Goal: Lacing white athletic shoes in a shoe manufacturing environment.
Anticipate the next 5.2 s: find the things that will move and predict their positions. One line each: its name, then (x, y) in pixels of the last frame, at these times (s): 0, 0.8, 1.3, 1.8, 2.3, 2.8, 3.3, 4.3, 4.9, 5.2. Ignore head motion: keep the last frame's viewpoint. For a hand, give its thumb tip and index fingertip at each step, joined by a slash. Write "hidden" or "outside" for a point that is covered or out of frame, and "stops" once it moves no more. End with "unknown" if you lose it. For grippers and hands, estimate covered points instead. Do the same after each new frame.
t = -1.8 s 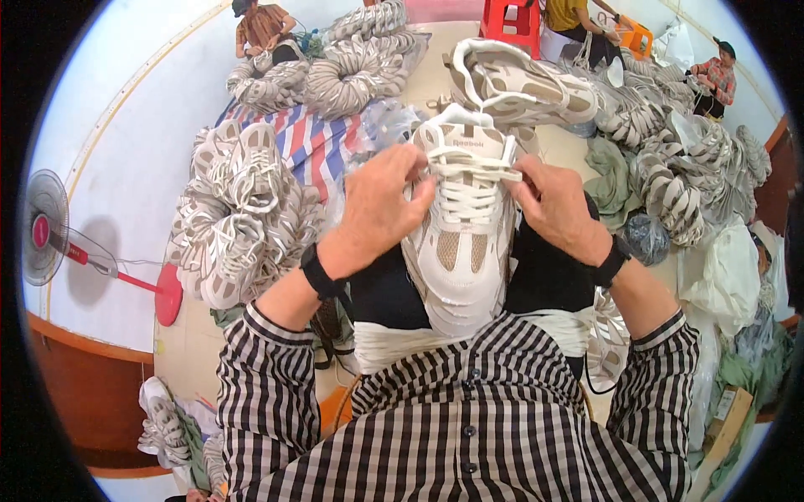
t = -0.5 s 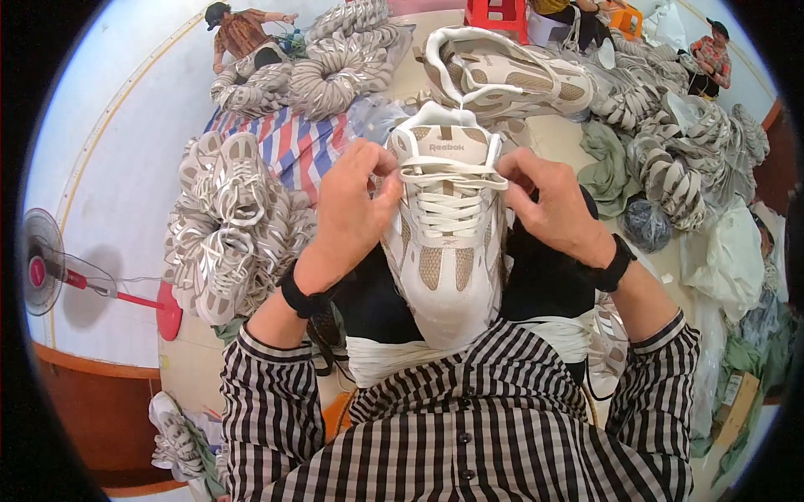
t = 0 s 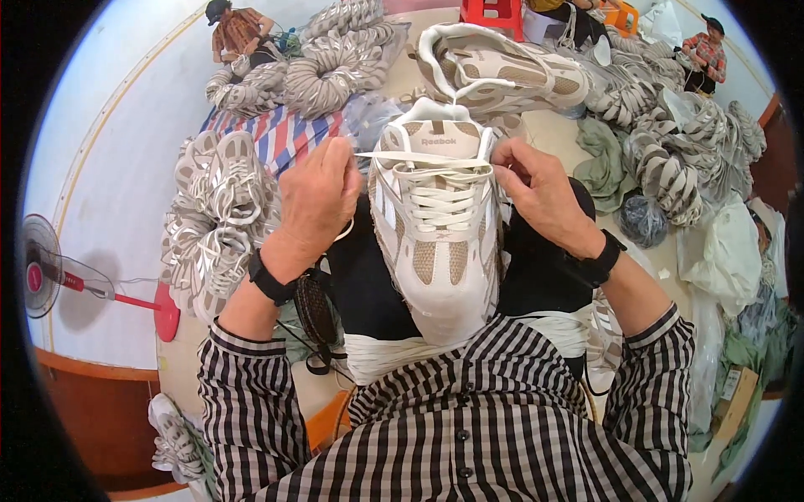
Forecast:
left hand: (346, 164)/(347, 159) (396, 179)/(404, 158) (371, 162)/(367, 160) (302, 184)/(317, 169) (241, 234)/(243, 230) (261, 240)/(261, 241) (268, 239)/(268, 238) (383, 160)/(389, 149) (384, 159)/(390, 148) (389, 157)/(396, 143)
right hand: (498, 173)/(500, 166) (499, 180)/(504, 174) (525, 188)/(523, 179) (635, 157)/(638, 157) (643, 192)/(646, 195) (539, 156)/(530, 150) (512, 155)/(504, 151) (493, 151)/(498, 162) stops

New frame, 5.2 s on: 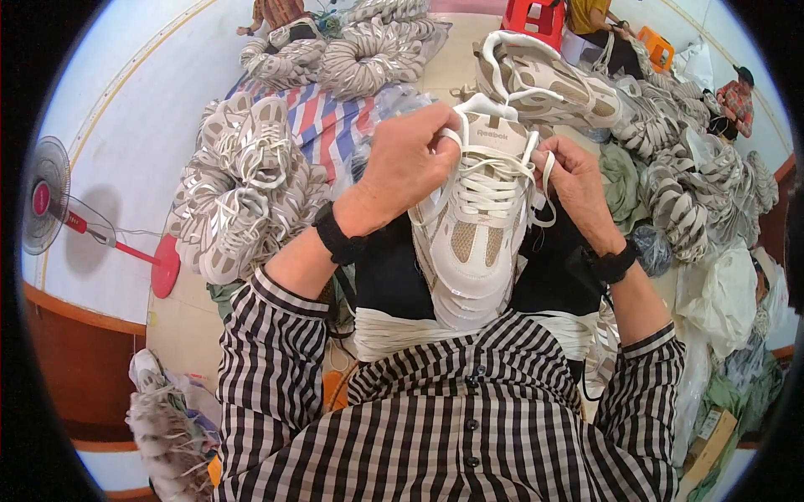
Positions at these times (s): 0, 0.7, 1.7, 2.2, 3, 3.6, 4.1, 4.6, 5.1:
flat white shoelace: (490, 176) (491, 180) (473, 186) (479, 179) (484, 175) (489, 172) (487, 177) stops
left hand: (442, 139)/(451, 128) (446, 139)/(451, 128) (444, 143)/(442, 144) (440, 145)/(439, 153) (424, 111)/(432, 122) (449, 152)/(451, 143) (453, 153)/(460, 144) (463, 135)/(470, 131) (503, 122)/(506, 116)
right hand: (534, 152)/(535, 165) (544, 165)/(543, 163) (475, 158)/(476, 151) (479, 147)/(474, 146) (514, 149)/(514, 147) (613, 171)/(612, 162) (516, 137)/(519, 130) (543, 125)/(546, 119) (549, 169)/(551, 154)

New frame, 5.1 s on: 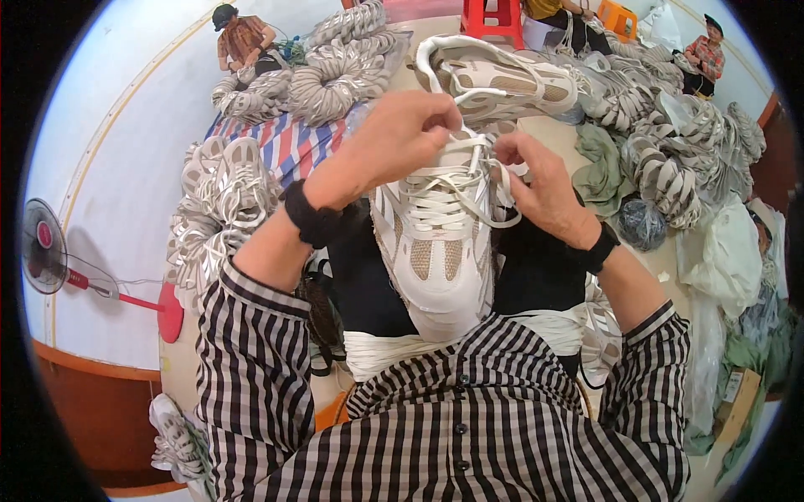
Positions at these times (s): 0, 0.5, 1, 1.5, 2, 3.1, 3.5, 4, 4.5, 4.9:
white and beige shoe upper: (436, 218) (434, 221) (452, 223) (450, 213) (435, 214) (432, 212) (430, 214) (428, 209) (414, 120) (413, 97)
flat white shoelace: (446, 188) (444, 191) (460, 197) (469, 188) (429, 178) (432, 186) (432, 186) (432, 186) (421, 97) (409, 77)
left hand: (443, 131)/(447, 124) (469, 153)/(468, 157) (476, 158)/(482, 150) (474, 154)/(473, 146) (267, 182)/(274, 168) (364, 201)/(368, 188) (371, 230)/(371, 204) (378, 257)/(362, 213) (343, 158)/(344, 137) (362, 179)/(353, 169)
right hand: (503, 168)/(502, 152) (487, 169)/(488, 170) (497, 162)/(495, 164) (506, 134)/(503, 153) (497, 156)/(489, 156) (492, 228)/(492, 191) (492, 253)/(495, 197) (488, 230)/(492, 177) (477, 170)/(486, 131) (460, 122)/(456, 88)

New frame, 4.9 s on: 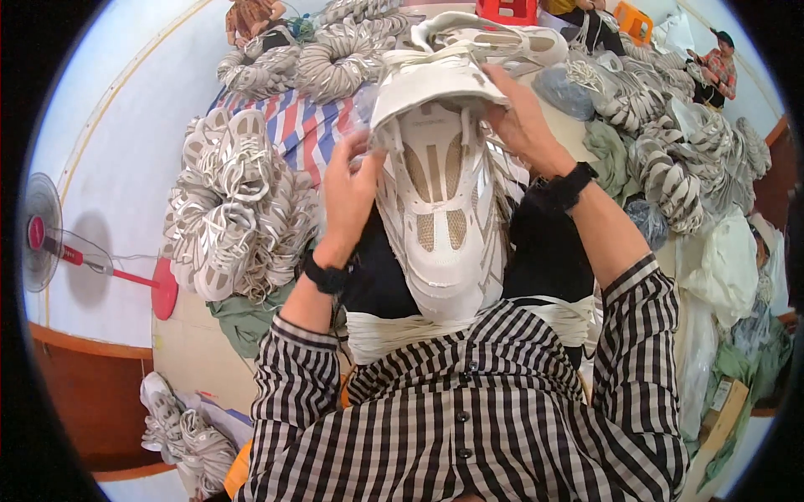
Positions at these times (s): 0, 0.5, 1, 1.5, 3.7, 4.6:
white and beige shoe upper: (437, 75) (405, 74) (355, 89) (368, 122) (359, 137) (359, 137)
flat white shoelace: (436, 55) (431, 48) (416, 71) (404, 93) hidden hidden
white and beige shoe upper: (440, 205) (440, 200) (459, 208) (453, 202) (418, 184) (441, 196)
flat white shoelace: hidden hidden hidden hidden (553, 284) (562, 312)
left hand: (380, 154)/(370, 143) (394, 117)/(402, 109) (426, 139)/(409, 128) (351, 162)/(379, 154) (374, 131)/(375, 112) (501, 330)/(531, 288)
right hand: (483, 105)/(483, 70) (481, 95)/(479, 69) (409, 81)/(413, 70) (440, 103)/(436, 84) (583, 292)/(586, 281) (581, 306)/(581, 292)

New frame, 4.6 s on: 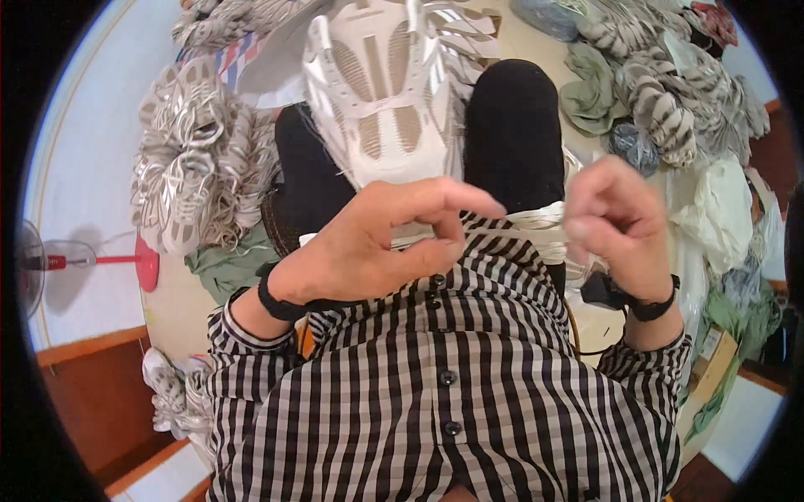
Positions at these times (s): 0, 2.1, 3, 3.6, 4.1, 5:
flat white shoelace: (534, 226) (183, 194) (358, 168) (401, 175) (454, 211) (489, 117)
left hand: (454, 250)/(492, 195) (107, 258)/(121, 246) (138, 248)/(145, 239) (140, 267)/(143, 257) (139, 276)/(142, 274) (222, 177)/(212, 151)

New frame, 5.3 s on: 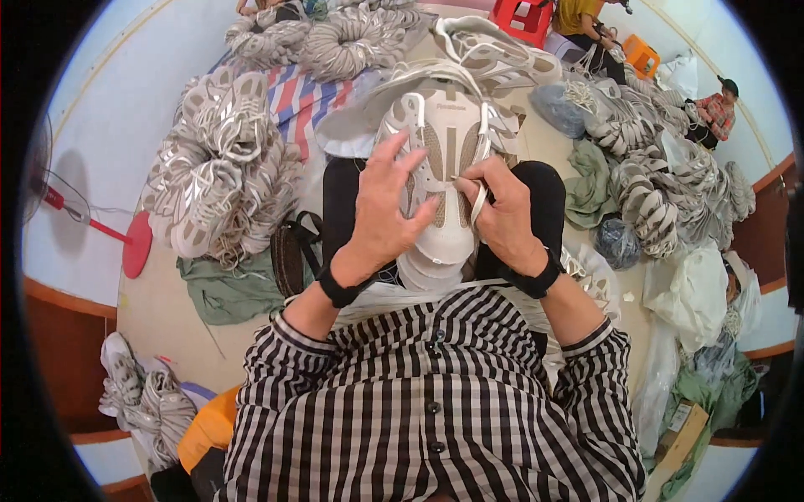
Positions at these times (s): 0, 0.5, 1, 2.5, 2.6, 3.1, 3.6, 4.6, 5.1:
flat white shoelace: (479, 201) (480, 206) (468, 202) (466, 207) (465, 206) (457, 204) (457, 197) (378, 185) (447, 177)
left hand: (429, 197)/(420, 146) (430, 204)/(425, 155) (428, 204)/(425, 156) (423, 209)/(426, 160) (423, 209)/(425, 160) (422, 208)/(420, 161) (430, 200)/(431, 183) (190, 227)/(187, 221) (155, 240)/(154, 239)
right hand: (461, 184)/(468, 177) (469, 184)/(472, 176) (473, 188)/(468, 180) (474, 193)/(472, 185) (473, 194)/(472, 185) (460, 192)/(457, 186) (462, 187)/(458, 178) (468, 176)/(467, 205) (753, 216)/(742, 214)

